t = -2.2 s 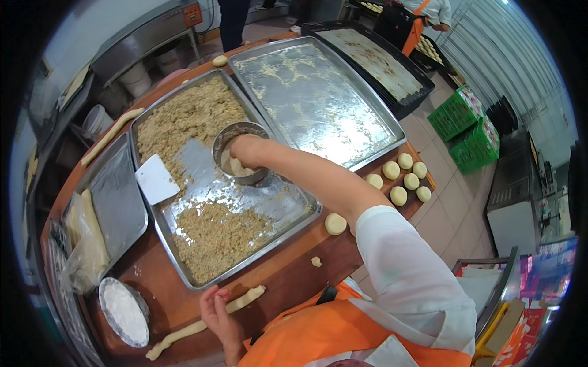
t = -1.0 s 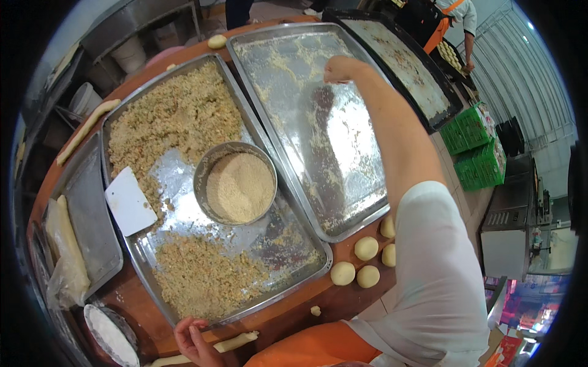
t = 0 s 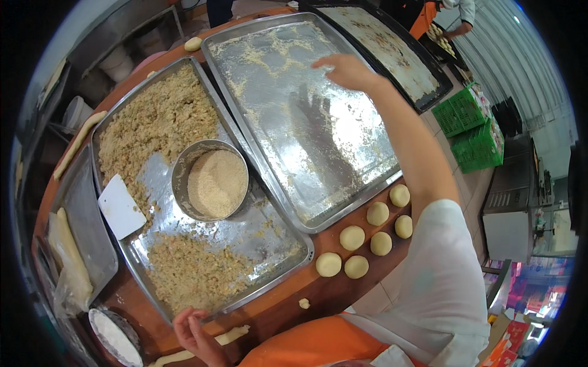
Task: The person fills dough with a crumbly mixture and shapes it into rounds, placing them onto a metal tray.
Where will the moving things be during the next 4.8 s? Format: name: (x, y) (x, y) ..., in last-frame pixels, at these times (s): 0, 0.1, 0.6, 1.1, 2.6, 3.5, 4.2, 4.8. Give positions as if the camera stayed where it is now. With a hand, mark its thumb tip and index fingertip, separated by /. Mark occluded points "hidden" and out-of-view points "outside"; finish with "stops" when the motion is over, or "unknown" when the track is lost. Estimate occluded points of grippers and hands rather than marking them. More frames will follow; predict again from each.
left hand: (191, 317)/(191, 309) (192, 312)/(193, 306) (192, 313)/(194, 306) (171, 313)/(173, 306) (178, 333)/(178, 327) (182, 347)/(183, 342) (187, 344)/(187, 337) (184, 343)/(184, 337)
right hand: (329, 71)/(316, 63) (312, 103)/(299, 89) (323, 88)/(323, 70) (305, 56)/(309, 44) (318, 172)/(307, 152) (379, 155)/(382, 154) (350, 153)/(348, 145) (331, 105)/(318, 96)

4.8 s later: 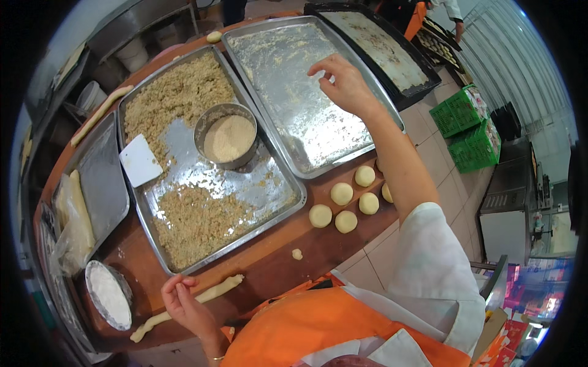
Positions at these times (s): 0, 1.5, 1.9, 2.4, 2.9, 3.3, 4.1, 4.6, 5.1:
round dough ball: (342, 194) (342, 194) (342, 194) (342, 194) (324, 155) (311, 127) (307, 152) stops
round dough ball: (320, 216) (320, 216) (320, 216) (320, 216) (320, 216) (320, 216) (320, 216) (327, 192) (331, 136)
left hand: (178, 283)/(180, 276) (393, 150)/(405, 125) (344, 90)/(335, 86) (309, 173)/(311, 161) (223, 274)/(230, 268) (208, 278)/(215, 273) (208, 276)/(215, 270) (215, 278)/(221, 273) (208, 280)/(214, 275)
right hand: (323, 83)/(314, 76) (379, 79)/(355, 71) (368, 87)/(355, 79) (350, 191)/(346, 171) (336, 195)/(328, 183) (309, 133)/(307, 116) (325, 149)/(324, 140) (326, 201)/(323, 180) (331, 134)/(328, 123)

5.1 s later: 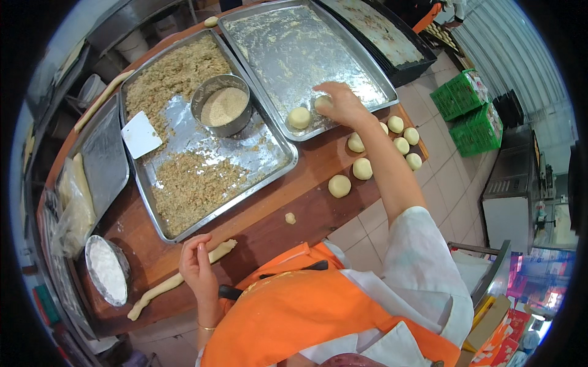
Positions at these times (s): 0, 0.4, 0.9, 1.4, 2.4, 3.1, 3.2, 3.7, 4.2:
round dough ball: (356, 142) (353, 142) (353, 129) (342, 93) (351, 96) stops
round dough ball: (363, 169) (363, 169) (363, 169) (363, 169) (364, 156) (372, 119) (373, 114) (377, 92) (377, 92)
left hand: (201, 244)/(207, 239) (207, 238)/(213, 233) (205, 236)/(211, 231) (200, 233)/(206, 229) (211, 230)/(218, 226) (208, 226)/(214, 222) (210, 224)/(217, 221) (207, 230)/(213, 225) (212, 229)/(219, 225)
right hand: (323, 103)/(319, 93) (350, 155)/(353, 135) (353, 136)/(350, 117) (341, 100)/(335, 87) (362, 166)/(359, 146) (366, 94)/(361, 79) (357, 96)/(352, 80) (349, 101)/(347, 92) (340, 200)/(331, 183)

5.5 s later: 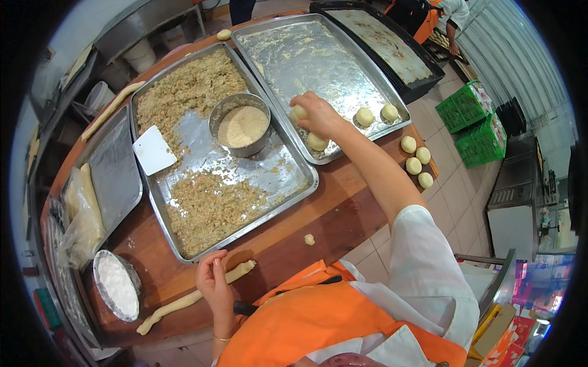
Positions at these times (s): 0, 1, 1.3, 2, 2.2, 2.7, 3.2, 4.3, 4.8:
round dough ball: (408, 144) (408, 144) (408, 144) (424, 145) (420, 144) (410, 110) (346, 95) stops
round dough ball: (423, 155) (423, 155) (423, 155) (411, 132) (408, 125) (398, 108) hidden hidden (373, 93)
left hand: (216, 259)/(222, 254) (222, 255)/(227, 250) (218, 257)/(224, 252) (235, 253)/(241, 249) (239, 253)/(245, 249) (240, 248)/(246, 245) (228, 247)/(234, 245) (228, 244)/(237, 241) (227, 243)/(233, 239)
right hand: (300, 122)/(293, 105) (320, 108)/(312, 92) (392, 104)/(392, 102) (414, 147)/(423, 136) (408, 150)/(420, 139) (394, 113)/(405, 100) (344, 105)/(340, 87) (348, 107)/(344, 88) (400, 115)/(400, 112)

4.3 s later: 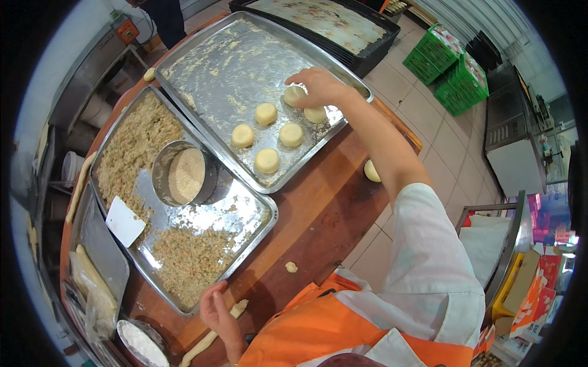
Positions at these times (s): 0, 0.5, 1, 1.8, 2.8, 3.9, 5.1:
round dough ball: (372, 171) (372, 171) (371, 170) (235, 105) (221, 113) stops
round dough ball: (408, 161) (408, 161) (408, 161) (408, 161) (405, 161) (318, 101) (272, 78)
round dough ball: (391, 148) (391, 148) (391, 148) (391, 148) (391, 148) (309, 99) (248, 95)
left hand: (215, 292)/(222, 287) (212, 293)/(218, 286) (225, 299)/(230, 294) (208, 302)/(212, 297) (217, 300)/(222, 294) (213, 302)/(217, 296) (202, 299)/(206, 293)
right hand: (298, 104)/(288, 84) (358, 95)/(358, 91) (370, 178)/(364, 159) (238, 112)/(229, 98) (396, 160)/(403, 144) (313, 108)/(316, 85) (275, 87)/(269, 69)

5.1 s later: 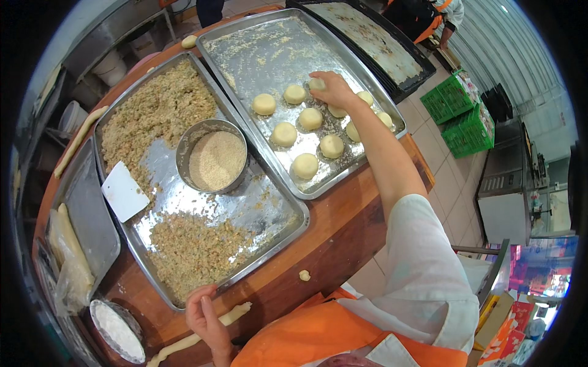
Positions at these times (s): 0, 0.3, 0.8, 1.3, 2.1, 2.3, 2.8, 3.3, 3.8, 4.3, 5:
long dough strip: (192, 339) (192, 339) (192, 339) (192, 339) (191, 343) (190, 341) (193, 346) (199, 338) (205, 337) (195, 350) (192, 340)
small dough scrap: (304, 275) (304, 275) (304, 275) (304, 275) (304, 275) (304, 275) (304, 275) (304, 270) (304, 266) (255, 321) hidden
left hand: (204, 296)/(210, 291) (205, 296)/(212, 291) (205, 295)/(213, 291) (201, 315)/(207, 309) (227, 313)/(222, 310) (226, 312)/(224, 309) (230, 312)/(222, 304) (247, 301)/(235, 298) (260, 302)/(256, 298) (248, 320)/(246, 314) (164, 357)/(154, 351)
right hand: (313, 93)/(312, 74) (316, 94)/(312, 77) (324, 81)/(320, 68) (340, 138)/(337, 132) (238, 319)/(230, 307) (234, 315)/(231, 305) (236, 316)/(223, 305) (286, 281)/(271, 275) (307, 262)/(303, 258) (267, 313)/(261, 312) (230, 330)/(220, 324)

